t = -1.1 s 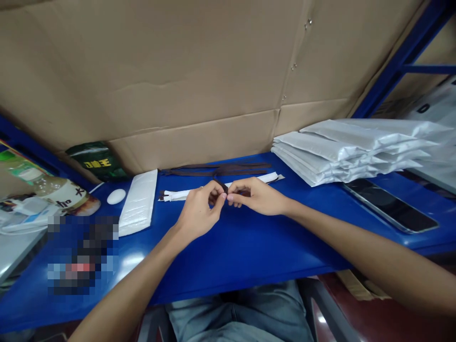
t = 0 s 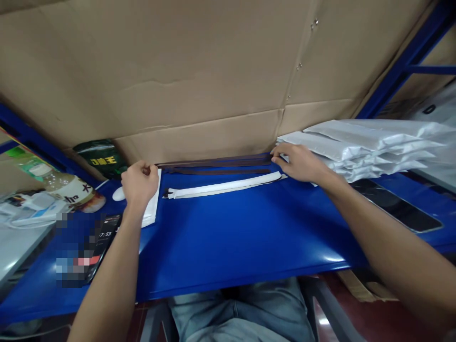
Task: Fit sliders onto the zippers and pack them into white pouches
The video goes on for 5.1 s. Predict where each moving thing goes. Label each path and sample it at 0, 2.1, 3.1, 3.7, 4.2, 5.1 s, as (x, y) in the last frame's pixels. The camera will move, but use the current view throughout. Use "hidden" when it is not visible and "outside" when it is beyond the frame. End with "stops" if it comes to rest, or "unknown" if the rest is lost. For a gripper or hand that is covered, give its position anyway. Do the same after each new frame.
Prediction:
brown zipper: (216, 160) (220, 187) stops
brown zipper: (216, 171) hidden (221, 169) (220, 168) (232, 182) (212, 158)

